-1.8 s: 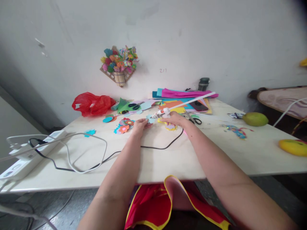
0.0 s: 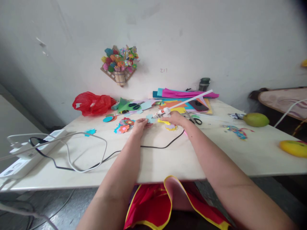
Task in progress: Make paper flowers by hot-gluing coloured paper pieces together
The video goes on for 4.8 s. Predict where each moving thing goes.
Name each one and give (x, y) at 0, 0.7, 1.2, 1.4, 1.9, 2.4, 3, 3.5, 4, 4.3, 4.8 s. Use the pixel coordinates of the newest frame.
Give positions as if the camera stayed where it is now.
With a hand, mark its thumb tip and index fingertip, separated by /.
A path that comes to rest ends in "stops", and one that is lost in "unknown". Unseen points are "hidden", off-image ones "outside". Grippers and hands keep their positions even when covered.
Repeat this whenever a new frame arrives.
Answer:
light blue paper flower: (151, 119) (151, 119) (151, 119) (151, 119) (151, 119) (149, 119) (150, 119) (150, 118) (151, 118) (150, 118) (144, 115)
left hand: (150, 119)/(148, 120) (149, 119)/(148, 121) (150, 119)/(148, 121) (150, 119)/(149, 121) (149, 119)/(149, 121) (149, 119)/(148, 119) (150, 119)/(148, 119) (150, 119)/(148, 120) (150, 119)/(148, 120) (149, 119)/(147, 119) (144, 116)/(141, 118)

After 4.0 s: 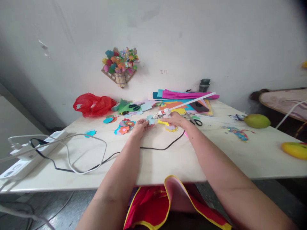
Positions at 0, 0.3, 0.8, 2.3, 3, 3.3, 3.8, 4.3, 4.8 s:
light blue paper flower: (151, 119) (150, 119) (144, 116) (154, 117) (154, 117) (155, 117) (155, 117) stops
white hot glue gun: (164, 114) (164, 114) (165, 110) (157, 127) stops
small yellow paper circle: hidden hidden hidden hidden hidden (169, 115) (165, 112) (165, 113) (160, 114)
left hand: (150, 121)/(148, 121) (149, 120)/(147, 120) (144, 117)/(142, 119) (151, 119)/(149, 119) (152, 118)/(149, 119) (152, 119)/(150, 119) stops
right hand: (160, 120)/(165, 121) (160, 121)/(166, 122) (161, 116)/(166, 120) (178, 122)/(176, 123) (177, 122)/(177, 122) (170, 117)/(170, 116) (164, 111)/(165, 116) (164, 112)/(165, 116) (159, 116)/(160, 115)

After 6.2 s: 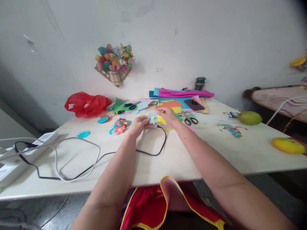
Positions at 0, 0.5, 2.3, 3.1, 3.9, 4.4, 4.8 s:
right hand: (156, 112)/(155, 112) (156, 115)/(158, 117) (151, 119)/(156, 120) (152, 118)/(156, 119) (155, 115)/(157, 117) (154, 118)/(155, 120) (154, 118)/(155, 120)

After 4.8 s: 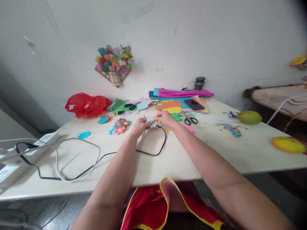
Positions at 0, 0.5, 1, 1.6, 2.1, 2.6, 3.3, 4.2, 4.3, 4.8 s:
left hand: (154, 121)/(154, 122) (150, 117)/(150, 122) (151, 116)/(149, 121) (151, 116)/(149, 120) (148, 114)/(146, 119) (150, 115)/(147, 120) (152, 116)/(150, 121) (152, 116)/(150, 121) (151, 116)/(149, 121) (150, 115)/(149, 120)
right hand: (153, 118)/(155, 120) (153, 116)/(156, 119) (151, 116)/(156, 120) (151, 115)/(155, 119) (159, 108)/(159, 113) (154, 112)/(155, 117) (151, 116)/(156, 119) (150, 118)/(157, 120) (150, 117)/(157, 120) (152, 116)/(156, 119)

